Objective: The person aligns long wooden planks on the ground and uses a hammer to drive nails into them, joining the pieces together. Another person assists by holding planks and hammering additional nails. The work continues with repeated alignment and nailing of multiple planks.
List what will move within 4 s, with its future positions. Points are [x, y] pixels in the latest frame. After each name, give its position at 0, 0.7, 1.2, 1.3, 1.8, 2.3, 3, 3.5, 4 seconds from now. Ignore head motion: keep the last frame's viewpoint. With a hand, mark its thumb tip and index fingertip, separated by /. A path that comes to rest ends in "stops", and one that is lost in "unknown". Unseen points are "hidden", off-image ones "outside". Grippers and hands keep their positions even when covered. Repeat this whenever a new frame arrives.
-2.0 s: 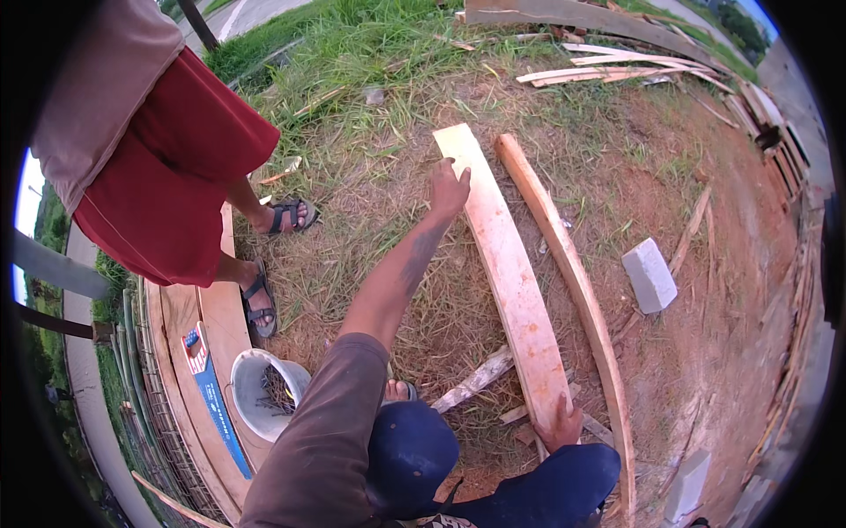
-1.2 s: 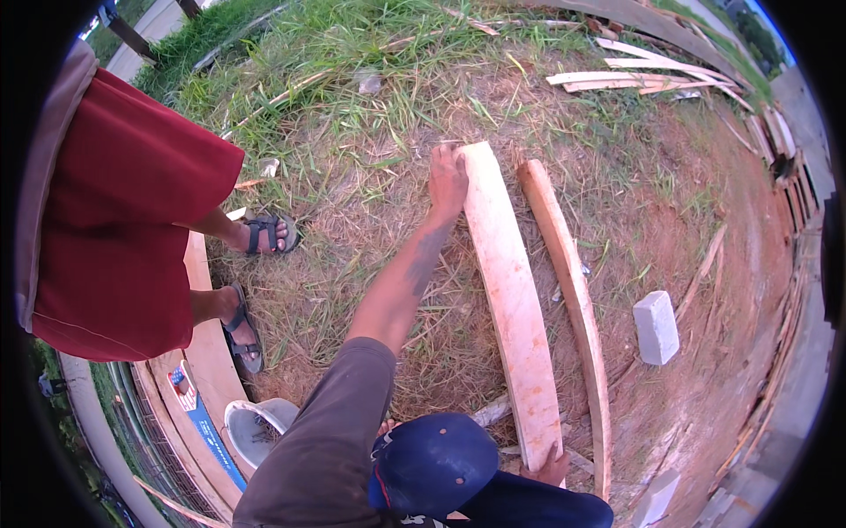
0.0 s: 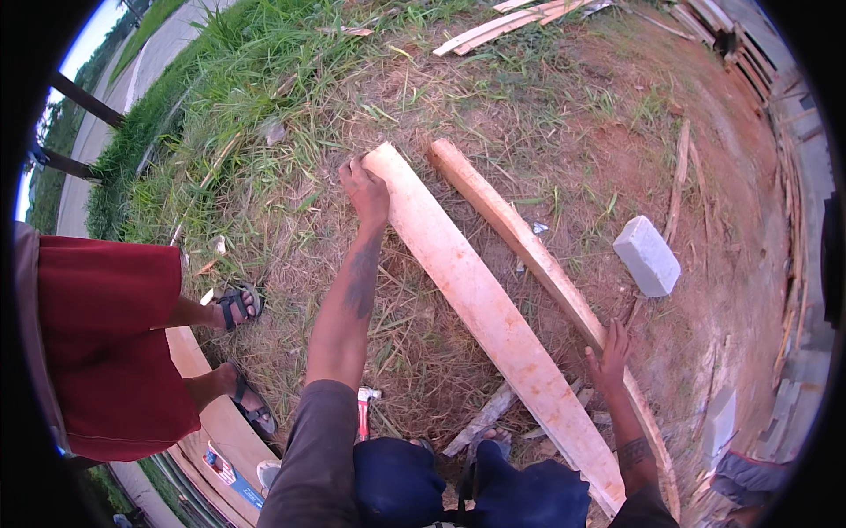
wide pale wooden plank: [496, 321] [477, 285] [481, 280] [480, 280] [475, 286] [479, 281] [483, 306] [518, 384] [521, 386]
left hand: [363, 168]/[361, 155] [373, 156]/[369, 148] [381, 152]/[366, 145] [379, 152]/[367, 147] [372, 154]/[362, 152] [376, 153]/[372, 152] [365, 153]/[359, 158] [343, 151]/[337, 155] [347, 145]/[334, 151]
right hand: [583, 349]/[606, 323] [493, 347]/[505, 310] [496, 346]/[510, 310] [494, 347]/[507, 310] [485, 352]/[502, 312] [492, 355]/[506, 310] [513, 392]/[556, 335] [536, 447]/[577, 408] [547, 456]/[584, 412]

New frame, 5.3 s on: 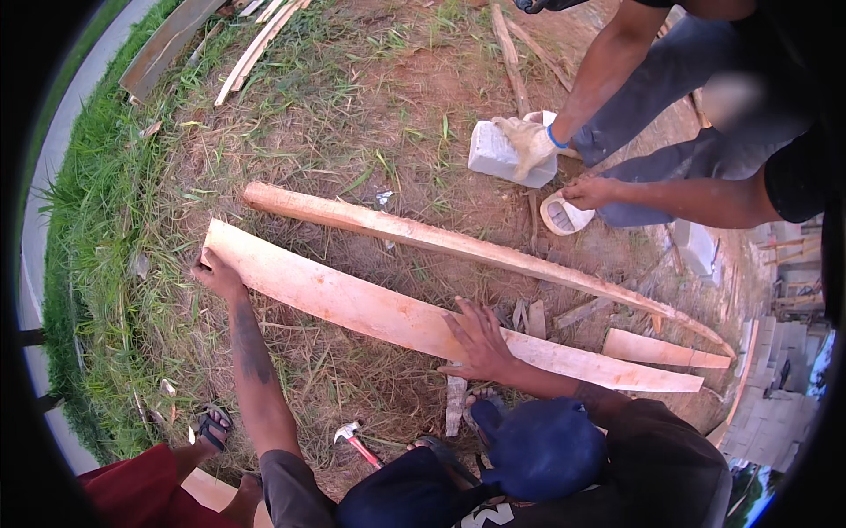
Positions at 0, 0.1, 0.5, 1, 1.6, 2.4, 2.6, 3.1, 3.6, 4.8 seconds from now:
wide pale wooden plank: [397, 321] [387, 315] [369, 307] [364, 301] [361, 275] [340, 258] [353, 276] [351, 283] [342, 269] [268, 256]
left hand: [204, 249]/[202, 252] [206, 249]/[204, 253] [204, 250]/[202, 253] [261, 271]/[241, 274] [266, 244]/[246, 254] [275, 243]/[254, 259] [278, 254]/[255, 271] [276, 267]/[257, 278] [275, 268]/[257, 274] [223, 265]/[241, 240]
right hand: [441, 371]/[446, 312] [404, 358]/[393, 300] [396, 343]/[373, 300] [401, 338]/[376, 298] [401, 317]/[386, 275] [414, 299]/[402, 276] [421, 306]/[411, 287] [432, 313]/[426, 292] [433, 309]/[430, 288] [291, 272]/[300, 242]

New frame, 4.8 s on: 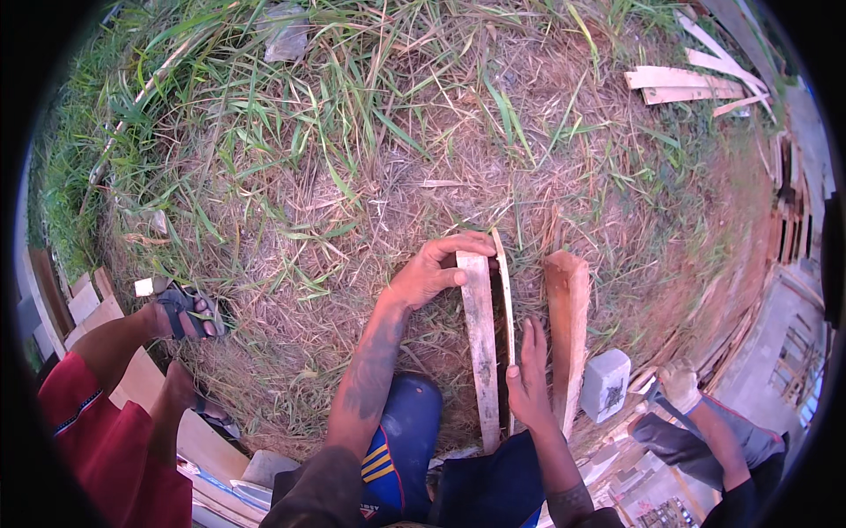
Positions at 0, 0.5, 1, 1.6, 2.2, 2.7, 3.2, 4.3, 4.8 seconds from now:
wide pale wooden plank: [509, 330] [495, 316] [501, 338] [516, 339] [503, 332] [515, 395] [500, 422] [494, 431] [492, 435]
narrow weathered timber batten: [481, 343] [479, 345] [485, 360] [489, 387] hidden hidden hidden hidden hidden
left hand: [464, 281]/[491, 250] [473, 270]/[478, 234] [469, 261]/[477, 237] [465, 270]/[484, 234] [438, 262]/[462, 241] [446, 228]/[450, 209] [462, 213]/[406, 177] [439, 165]/[416, 147] [458, 190]/[427, 173]
right hand: [508, 366]/[523, 322] [482, 351]/[508, 314] [493, 354]/[503, 311] [475, 370]/[535, 327] [461, 361]/[521, 327] [455, 352]/[513, 316] [438, 327]/[516, 280] [516, 443]/[524, 443] [506, 444]/[499, 450]

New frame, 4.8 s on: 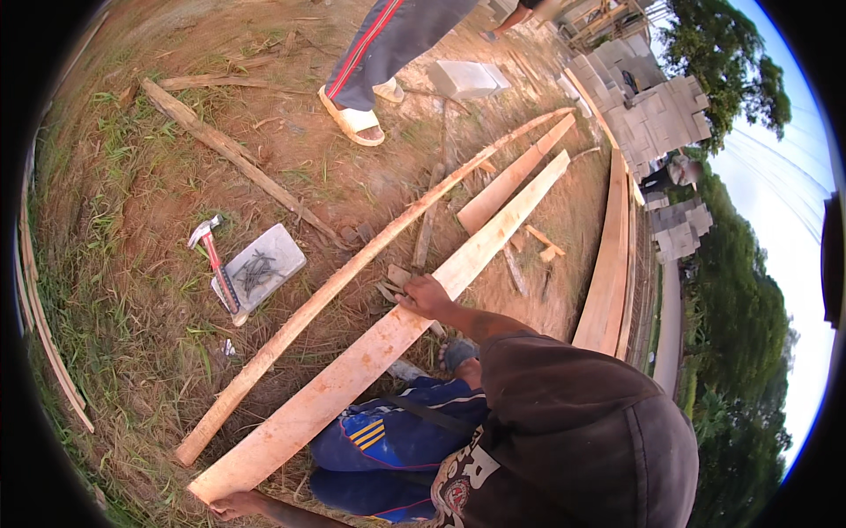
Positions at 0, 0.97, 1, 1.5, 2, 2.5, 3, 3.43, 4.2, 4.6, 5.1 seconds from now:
wide pale wooden plank: [373, 351] [354, 365] [341, 374] [257, 440] [241, 453] [237, 455] [277, 420] [311, 405] [321, 394] [287, 416] [260, 446]
claw hammer with red and black handle: [217, 261] [217, 261] [217, 261] [217, 261] [217, 261] [217, 261] [217, 261] [241, 247] [295, 229] [290, 220] [219, 356]
left hand: [208, 502]/[213, 503] [206, 497]/[210, 494] [205, 495]/[209, 493] [215, 487]/[216, 485] [220, 480]/[218, 484] [222, 483]/[220, 483] [217, 495]/[218, 482] [219, 500]/[220, 489] [215, 495]/[219, 490] [216, 476]/[214, 484] [223, 467]/[213, 483]
right hand: [398, 299]/[411, 298] [392, 297]/[397, 289] [387, 305]/[390, 296] [251, 450]/[229, 431] [257, 438]/[235, 426] [260, 432]/[237, 422] [249, 442]/[228, 435] [221, 247]/[238, 232] [270, 245]/[274, 236] [270, 232]/[274, 229] [209, 368]/[211, 360]

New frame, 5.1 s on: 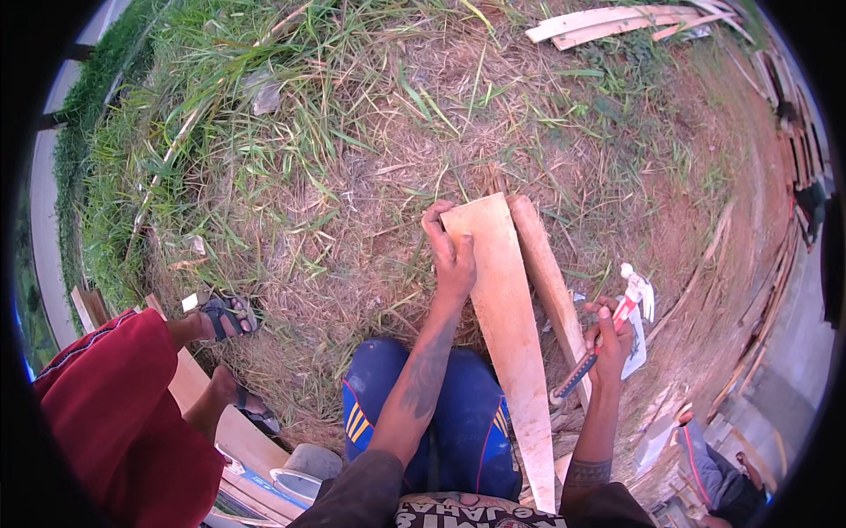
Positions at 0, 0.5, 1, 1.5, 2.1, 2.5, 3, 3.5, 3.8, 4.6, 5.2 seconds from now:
wide pale wooden plank: [509, 323] [492, 301] [489, 313] [491, 334] [488, 322] [494, 313] [497, 317] [489, 322] [495, 316] [502, 310] [507, 321]
narrow weathered timber batten: hidden [445, 230] [444, 219] [439, 215] [439, 215] [439, 215] [439, 215] [439, 215] [439, 215] [439, 215] [459, 251]
claw hammer with red and black handle: [612, 323] [526, 235] [512, 242] [507, 233] [499, 230] [532, 258] [532, 277] [510, 270] [528, 272] [544, 317] [543, 303]
left hand: [463, 234]/[441, 204] [480, 241]/[441, 224] [484, 247]/[448, 244] [492, 252]/[458, 245] [479, 236]/[467, 220] [473, 232]/[464, 222] [470, 228]/[463, 222] [470, 228]/[463, 222] [472, 227]/[466, 223] [479, 228]/[442, 202] [489, 260]/[463, 203]
right hand: [606, 308]/[602, 302] [496, 239]/[503, 234] [492, 246]/[500, 241] [486, 237]/[492, 223] [488, 237]/[491, 220] [514, 269]/[517, 255] [513, 290]/[526, 263] [507, 291]/[517, 271] [510, 291]/[519, 269] [526, 338]/[535, 317] [532, 342]/[535, 323]

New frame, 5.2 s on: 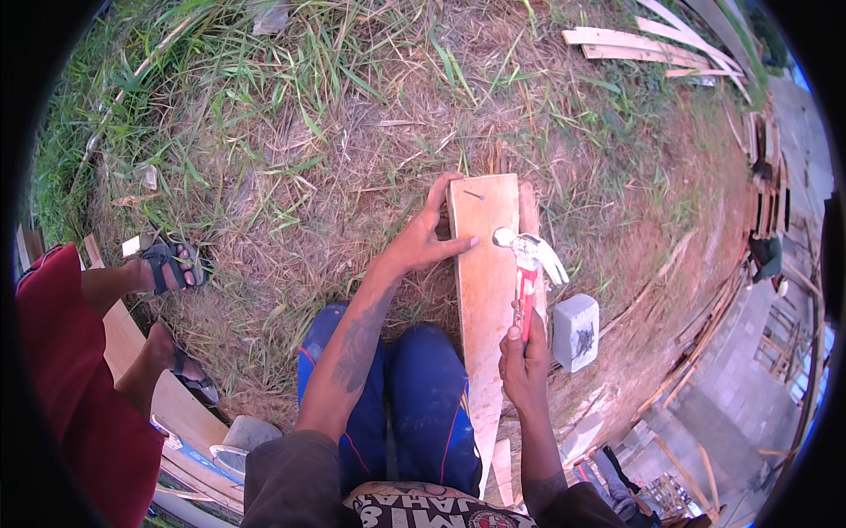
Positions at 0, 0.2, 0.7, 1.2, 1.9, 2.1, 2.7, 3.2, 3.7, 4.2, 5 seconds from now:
narrow weathered timber batten: [452, 224] [452, 227] [452, 221] [455, 191] [455, 191] [455, 191] [455, 191] [455, 191] [457, 294] stops
claw hammer with red and black handle: [526, 290] [525, 277] [515, 267] [512, 276] [500, 255] [512, 261] [504, 254] [548, 261] [551, 261] [545, 257] [545, 256]
left hand: [475, 239]/[458, 176] [475, 237]/[457, 175] [477, 236]/[460, 174] [473, 201]/[461, 175] [469, 195]/[466, 187] [472, 197]/[469, 188] [472, 195]/[468, 187] [473, 202]/[456, 168] [478, 201]/[466, 177] stops
right hand: [511, 328]/[512, 309] [506, 317]/[509, 310] [491, 305]/[492, 309] [495, 307]/[490, 313] [486, 297]/[494, 290] [495, 298]/[504, 292] [499, 294]/[509, 289] [515, 292]/[513, 298] [513, 283]/[528, 275] [506, 282]/[525, 269] [500, 277]/[517, 263]

